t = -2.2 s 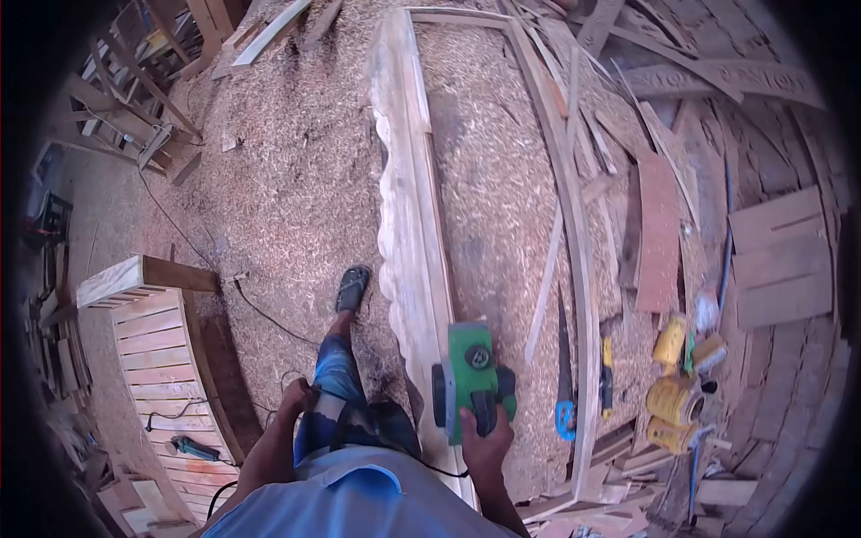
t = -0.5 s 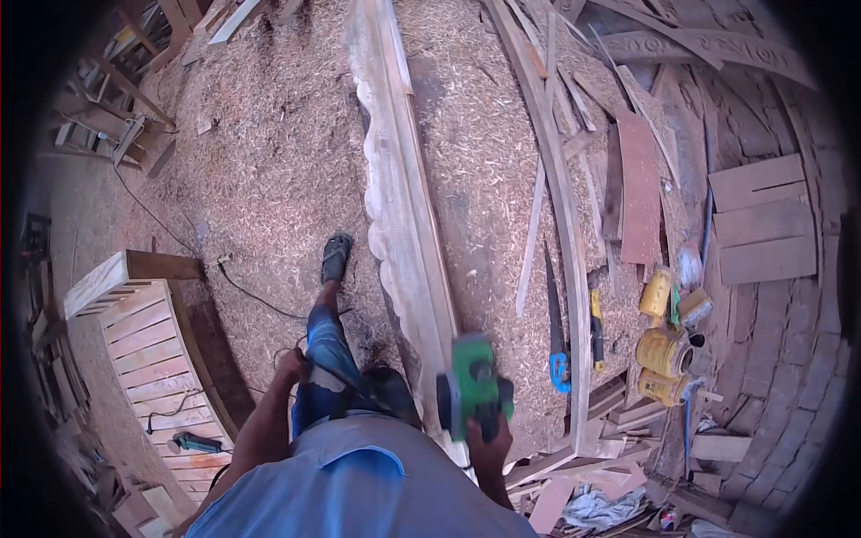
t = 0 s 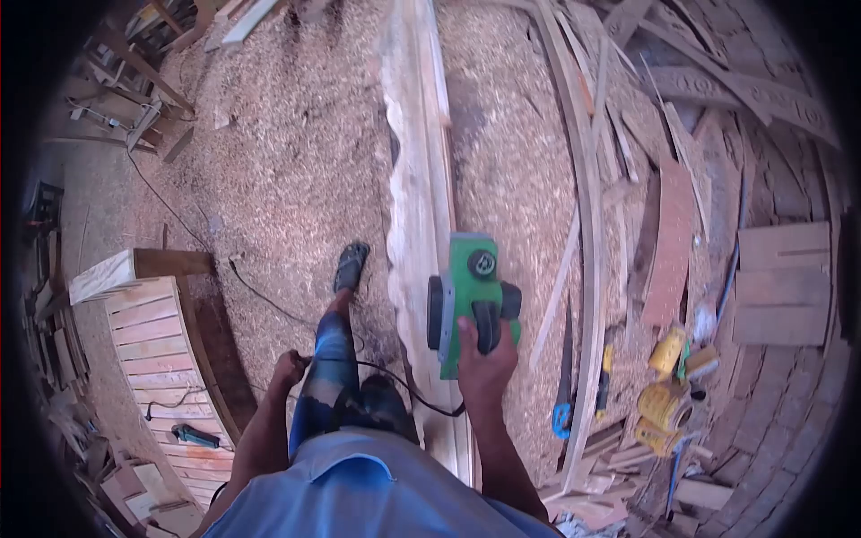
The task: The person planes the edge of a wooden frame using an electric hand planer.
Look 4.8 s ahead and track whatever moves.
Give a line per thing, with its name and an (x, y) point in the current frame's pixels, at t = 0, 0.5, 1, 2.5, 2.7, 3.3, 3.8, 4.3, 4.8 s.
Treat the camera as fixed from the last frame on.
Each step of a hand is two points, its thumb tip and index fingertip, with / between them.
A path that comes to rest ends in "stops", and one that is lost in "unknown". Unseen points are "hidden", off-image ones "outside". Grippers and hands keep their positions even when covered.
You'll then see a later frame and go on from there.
green electric hand planer: (472, 304) (441, 53) outside (337, 495) (324, 493) outside (484, 482) (495, 469) (494, 469)
black power cord: (390, 374) (412, 282) (389, 169) hidden hidden (288, 319) stops
left hand: (307, 358)/(300, 363) (298, 281)/(293, 293) (296, 231)/(294, 240) outside (485, 418)/(496, 404) (456, 397)/(467, 374) (428, 395)/(477, 390) (374, 383)/(409, 352) (322, 388)/(320, 363)
right hand: (465, 323)/(482, 323) (436, 5)/(451, 24) outside (361, 515)/(355, 507) (346, 523)/(341, 514) outside (522, 508)/(503, 498) (507, 511)/(503, 496) (486, 516)/(481, 517)

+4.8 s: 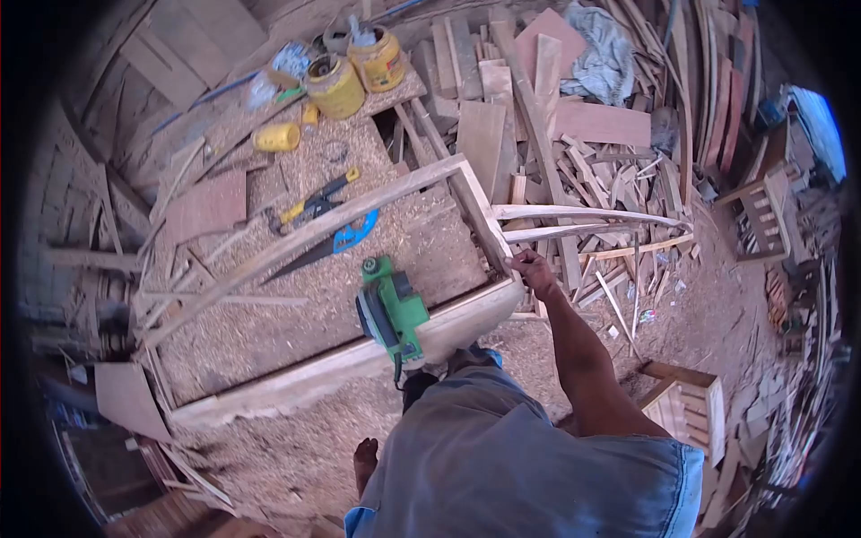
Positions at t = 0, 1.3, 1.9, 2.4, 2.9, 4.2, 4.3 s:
long wooden frame with scalloped edge: (347, 367) (347, 367) (347, 367) (347, 367) (347, 367) (308, 381) (303, 383)
right hand: (507, 260)/(514, 262) (519, 280)/(521, 270) unknown

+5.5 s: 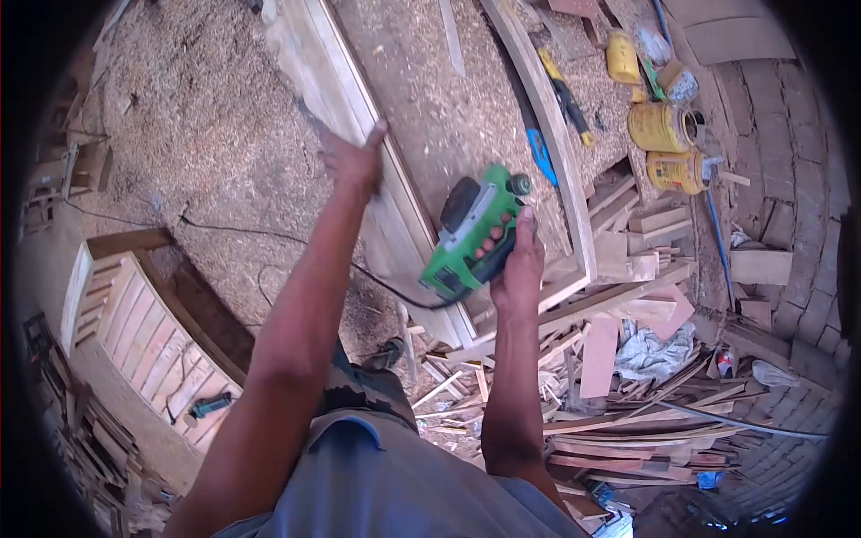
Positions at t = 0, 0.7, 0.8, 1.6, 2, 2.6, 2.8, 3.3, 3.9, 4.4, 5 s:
green electric hand planer: (476, 234) (486, 355) (484, 353) (427, 203) (354, 61) (457, 277) (485, 347) (453, 262) (356, 66) (374, 119) (470, 312)
left hand: (388, 126)/(316, 130) (383, 120)/(324, 133) (383, 121)/(323, 134) (339, 119)/(331, 131) (321, 129)/(337, 123) (367, 125)/(338, 126) (390, 134)/(326, 131) (387, 134)/(325, 134) (328, 129)/(330, 129) (328, 131)/(347, 127) (391, 139)/(326, 132)
right hand: (530, 211)/(504, 219) (492, 387)/(498, 384) (490, 383)/(495, 381) (429, 214)/(437, 219) (343, 29)/(367, 40) (456, 291)/(469, 278) (486, 377)/(497, 369) (451, 283)/(463, 284) (346, 33)/(366, 47) (362, 77)/(397, 90) (469, 342)/(481, 339)

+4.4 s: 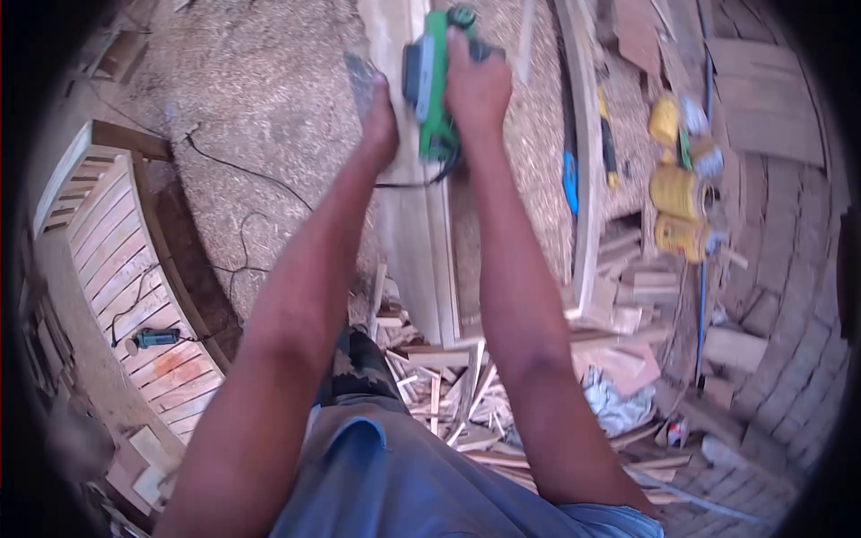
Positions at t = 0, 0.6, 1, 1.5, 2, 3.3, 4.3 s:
green electric hand planer: (441, 83) (469, 310) (457, 112) outside (469, 284) outside (471, 212)
left hand: (385, 83)/(398, 90) (444, 111)/(378, 85) (388, 80)/(403, 87) (388, 83)/(382, 93) (439, 103)/(382, 84) (392, 89)/(384, 93) (419, 86)/(381, 85)
right hand: (453, 37)/(474, 65) (460, 339)/(472, 339) (463, 94)/(471, 110) outside (473, 297)/(483, 285) outside (467, 223)/(475, 233)

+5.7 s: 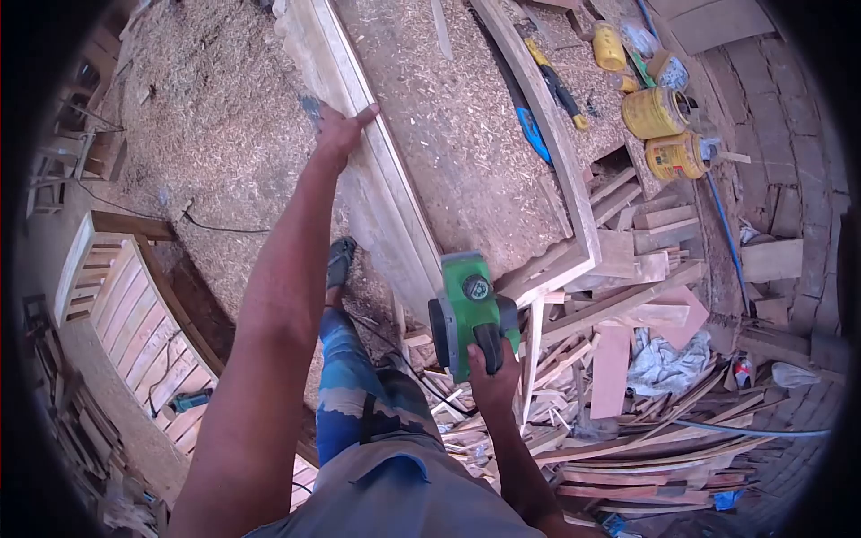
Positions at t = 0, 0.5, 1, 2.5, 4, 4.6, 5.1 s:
green electric hand planer: (472, 316) (414, 130) (423, 183) (335, 24) outside (396, 169) (399, 148)
black power cord: (410, 370) (410, 370) (410, 370) (410, 370) (410, 370) (243, 267) (253, 272)
left hand: (376, 106)/(326, 101) (334, 87)/(322, 101) (367, 97)/(326, 105) (310, 95)/(336, 89) (345, 112)/(320, 117) (162, 231)/(156, 233) (184, 197)/(196, 210)
right hand: (472, 346)/(482, 346) (418, 125)/(428, 136) (423, 185)/(441, 188) outside/(348, 4) outside (393, 184)/(411, 178) (393, 159)/(411, 164)

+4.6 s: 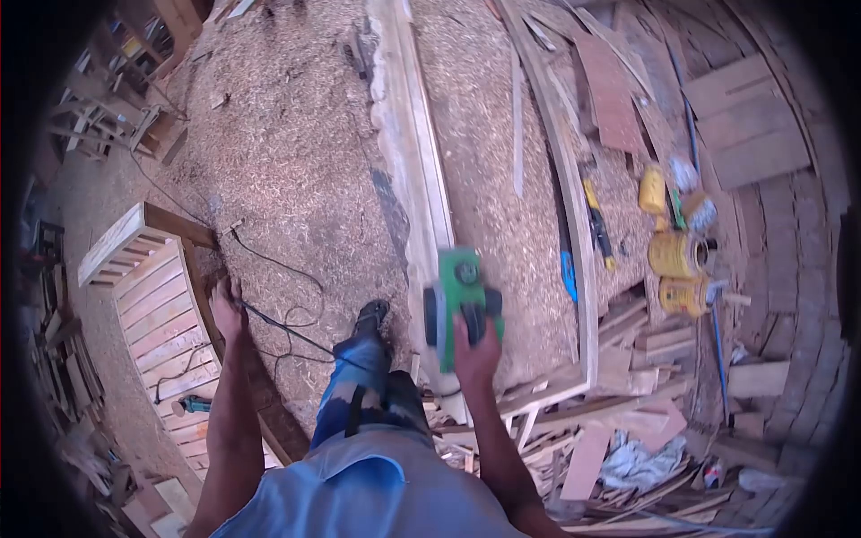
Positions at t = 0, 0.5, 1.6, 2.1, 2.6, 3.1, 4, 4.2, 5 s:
green electric hand planer: (463, 309) (470, 297) outside (443, 198) (462, 260) (414, 36) outside (406, 42) (456, 226)
black power cord: (316, 344) (328, 357) (356, 91) (378, 314) (375, 360) (383, 224) (365, 111) (355, 194) (375, 324)
left hand: (235, 281)/(226, 277) (264, 261)/(272, 272) (273, 137)/(284, 151) (275, 242)/(279, 258) (301, 292)/(303, 306) (281, 229)/(289, 244) (287, 182)/(289, 184) (262, 229)/(271, 239) (286, 292)/(289, 302)
right hand: (459, 323)/(472, 317) (465, 307)/(476, 310) outside (443, 204)/(456, 201) (464, 278)/(471, 280) (412, 15)/(427, 29) outside (405, 15)/(421, 32) (453, 241)/(463, 242)

